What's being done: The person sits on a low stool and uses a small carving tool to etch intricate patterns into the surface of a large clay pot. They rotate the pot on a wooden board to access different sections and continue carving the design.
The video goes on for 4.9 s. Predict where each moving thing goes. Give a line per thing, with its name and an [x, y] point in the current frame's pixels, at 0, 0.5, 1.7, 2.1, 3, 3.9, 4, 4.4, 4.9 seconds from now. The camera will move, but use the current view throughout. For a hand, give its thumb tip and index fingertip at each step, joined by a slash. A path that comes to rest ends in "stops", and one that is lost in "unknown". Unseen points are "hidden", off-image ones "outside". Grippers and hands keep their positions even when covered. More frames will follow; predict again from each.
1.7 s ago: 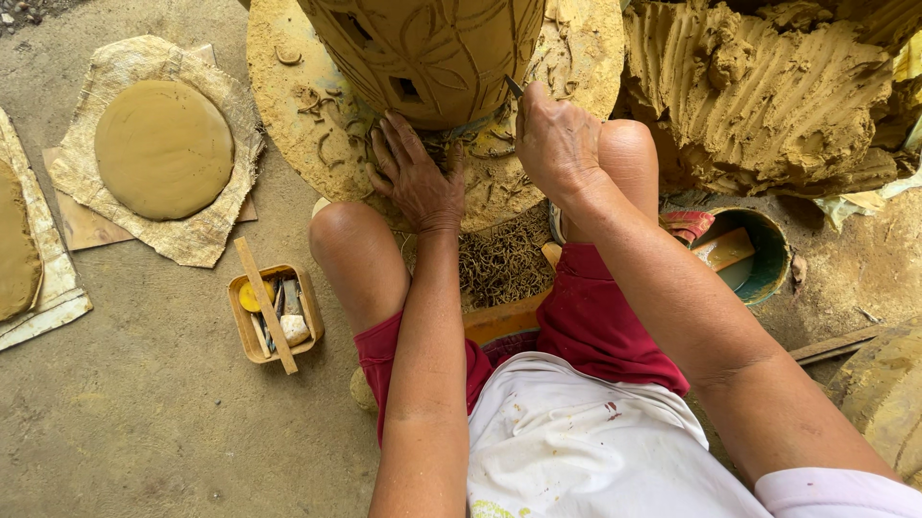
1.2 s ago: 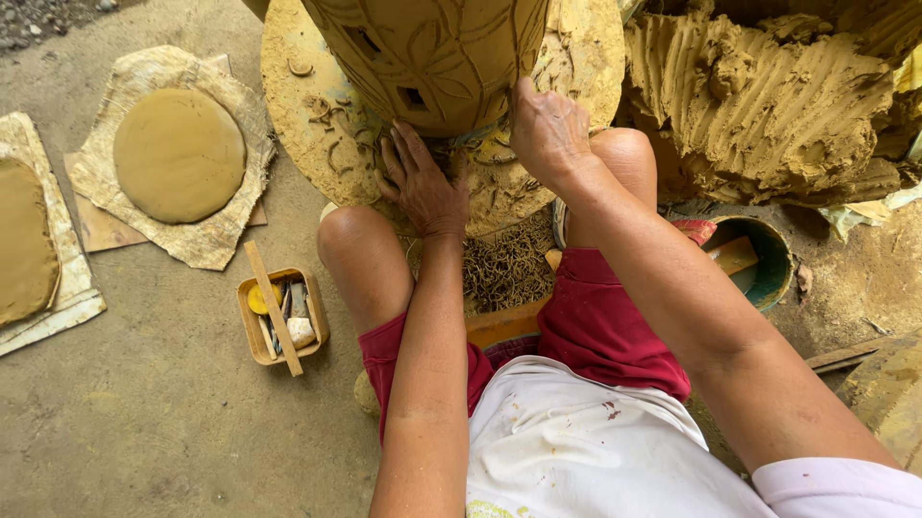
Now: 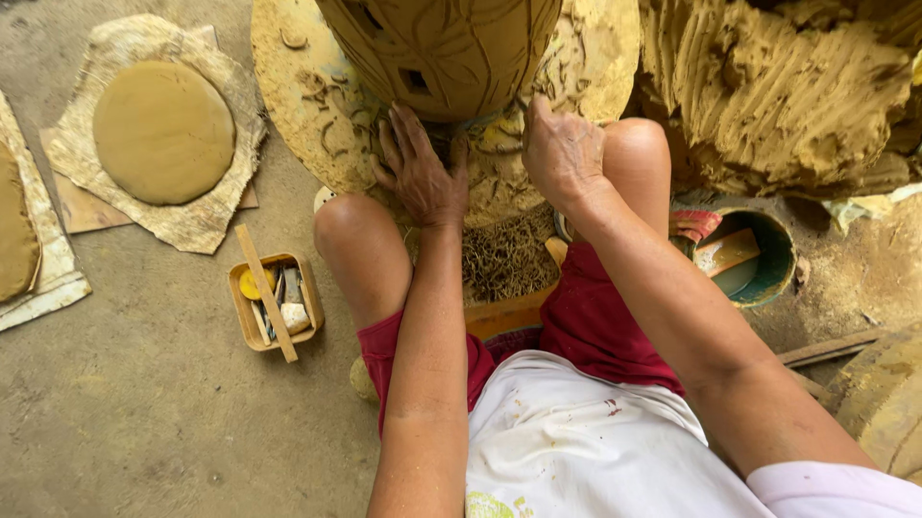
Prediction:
small metal carving knife: [523, 105] [526, 98] [515, 87] [525, 104] [513, 97] [509, 92] [511, 94] hidden hidden
right hand: [544, 120]/[544, 127] [537, 112]/[545, 125] [535, 108]/[531, 111] [535, 124]/[539, 141] [519, 116]/[529, 123] [530, 116]/[529, 115] [526, 116]/[530, 121] [516, 107]/[518, 116] [520, 118]/[518, 125]

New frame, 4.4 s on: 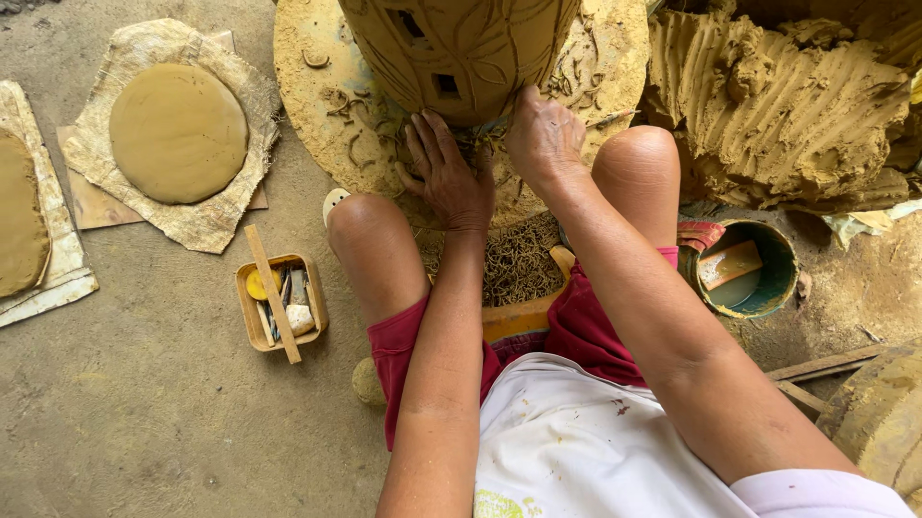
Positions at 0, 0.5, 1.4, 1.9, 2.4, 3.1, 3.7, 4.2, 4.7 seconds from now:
small metal carving knife: hidden hidden [524, 119] [518, 114] [526, 117] [538, 122] [545, 118] [542, 115] [534, 111]
left hand: [487, 145]/[426, 113] [486, 141]/[426, 109] [486, 145]/[428, 113] [484, 140]/[425, 110] [481, 146]/[426, 113] [477, 150]/[424, 114] stops
right hand: [530, 111]/[531, 119] [533, 121]/[530, 128] [538, 144]/[537, 150] [525, 128]/[528, 145] [525, 121]/[523, 130] [548, 123]/[542, 140] [555, 138]/[564, 144] [550, 134]/[559, 144] [550, 139]/[548, 145]

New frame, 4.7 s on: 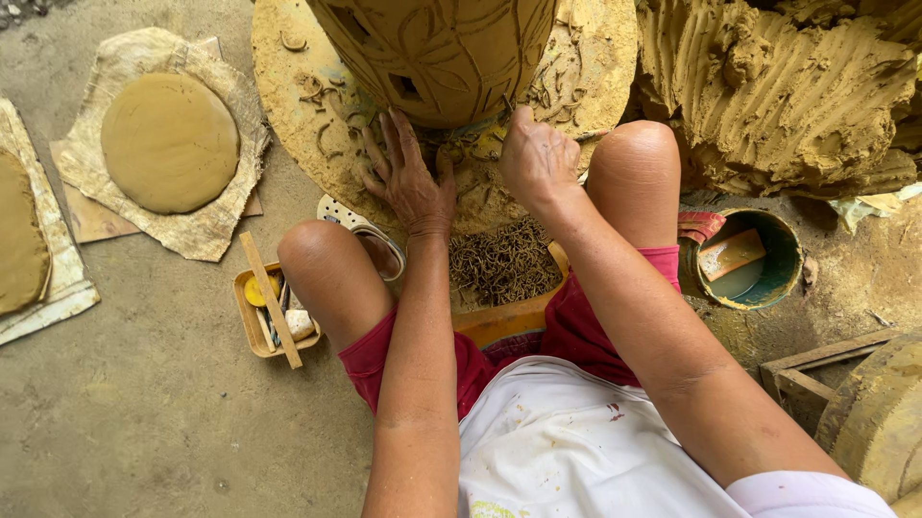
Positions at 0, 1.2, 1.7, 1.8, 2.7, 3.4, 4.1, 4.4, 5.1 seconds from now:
small metal carving knife: [509, 107] [518, 125] [506, 125] [508, 123] [494, 119] [488, 118] [512, 119] [530, 94] hidden
right hand: [526, 135]/[525, 141] [526, 136]/[535, 152] [517, 128]/[514, 147] [517, 129]/[515, 148] [491, 111]/[493, 128] [487, 112]/[489, 130] [525, 122]/[529, 131] [542, 92]/[547, 98] [532, 92]/[531, 103]

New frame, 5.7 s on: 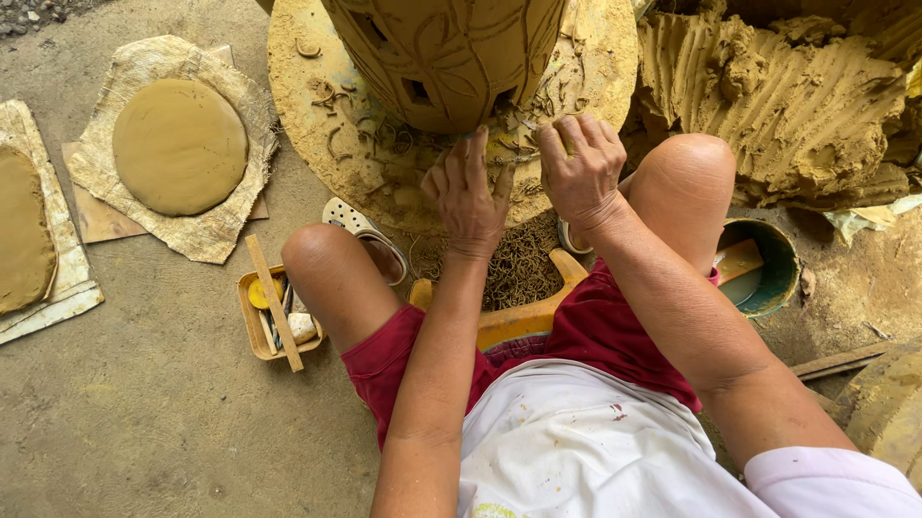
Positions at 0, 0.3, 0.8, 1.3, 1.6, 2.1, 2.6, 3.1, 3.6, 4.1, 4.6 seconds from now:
small metal carving knife: hidden [530, 187] [562, 154] [556, 152] [552, 154] [559, 144] [553, 150] [512, 91] [525, 75] stops
large carved clay pot: [445, 52] [437, 57] [444, 51] [444, 51] [444, 51] [444, 51] [435, 31] [427, 34] stops
left hand: [515, 164]/[479, 129] [512, 171]/[501, 155] [450, 182]/[402, 165] [517, 153]/[488, 114] [536, 145]/[480, 110] [524, 160]/[507, 142] [438, 190]/[376, 167] [461, 172]/[431, 152] stops
right hand: [546, 127]/[546, 128] [544, 182]/[548, 183] [567, 165]/[573, 180] [564, 158]/[560, 170] [560, 158]/[557, 171] [564, 154]/[559, 166] [557, 163]/[563, 162] [532, 111]/[534, 126] [548, 95]/[545, 110] [542, 93]/[541, 103] [538, 94]/[540, 106]

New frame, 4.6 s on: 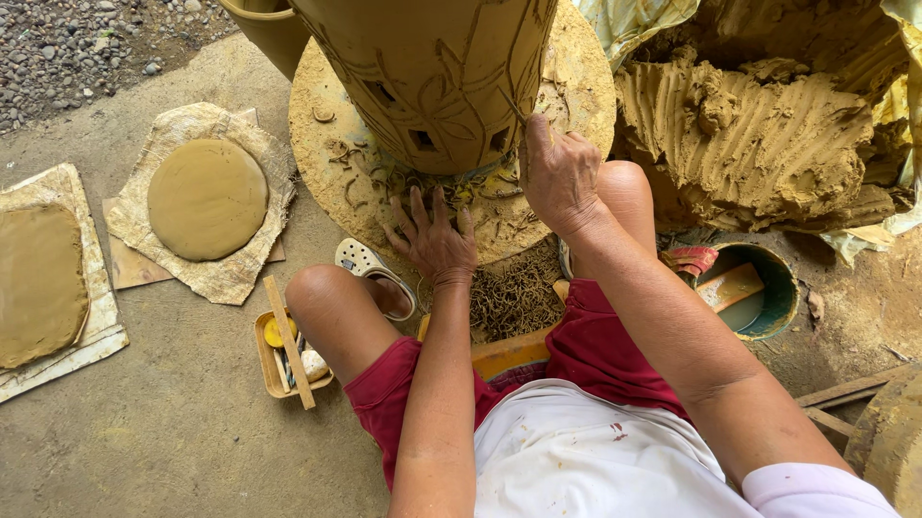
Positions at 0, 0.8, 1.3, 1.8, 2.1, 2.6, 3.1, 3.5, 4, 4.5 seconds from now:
small metal carving knife: [516, 111] [518, 111] [518, 118] [522, 120] [522, 122] [508, 125] [506, 125] [504, 124] [507, 126] [512, 137]
right hand: [531, 130]/[533, 141] [531, 126]/[534, 137] [534, 131]/[536, 142] [537, 134]/[538, 145] [539, 134]/[539, 144] [510, 142]/[517, 150] [509, 138]/[517, 146] [507, 137]/[514, 143] [510, 141]/[518, 146] [521, 145]/[523, 152]

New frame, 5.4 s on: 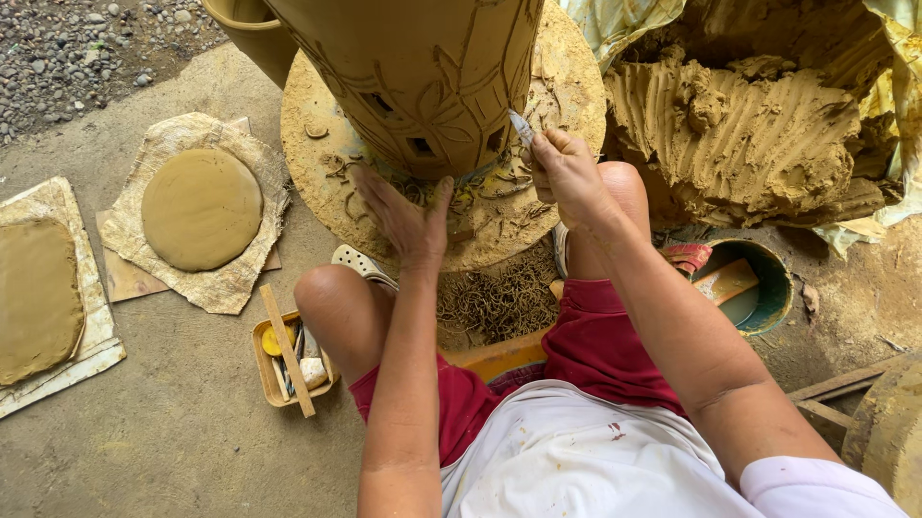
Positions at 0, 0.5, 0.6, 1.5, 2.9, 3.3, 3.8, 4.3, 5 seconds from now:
small metal carving knife: [523, 131] [519, 128] [516, 128] [507, 119] [506, 113] [509, 110] [504, 101] [491, 98] [495, 115]
left hand: [449, 180]/[358, 162] [459, 163]/[354, 131] [460, 164]/[353, 132] [464, 161]/[357, 133] [463, 161]/[352, 128] [467, 160]/[355, 129] [464, 161]/[353, 130] [471, 165]/[354, 131] [466, 160]/[353, 130]
right hand: [532, 134]/[532, 154] [529, 133]/[529, 152] [528, 133]/[525, 153] [510, 118]/[513, 136] [518, 114]/[520, 144] [523, 111]/[523, 141] [520, 104]/[523, 130] [496, 97]/[504, 120] [505, 120]/[505, 147]

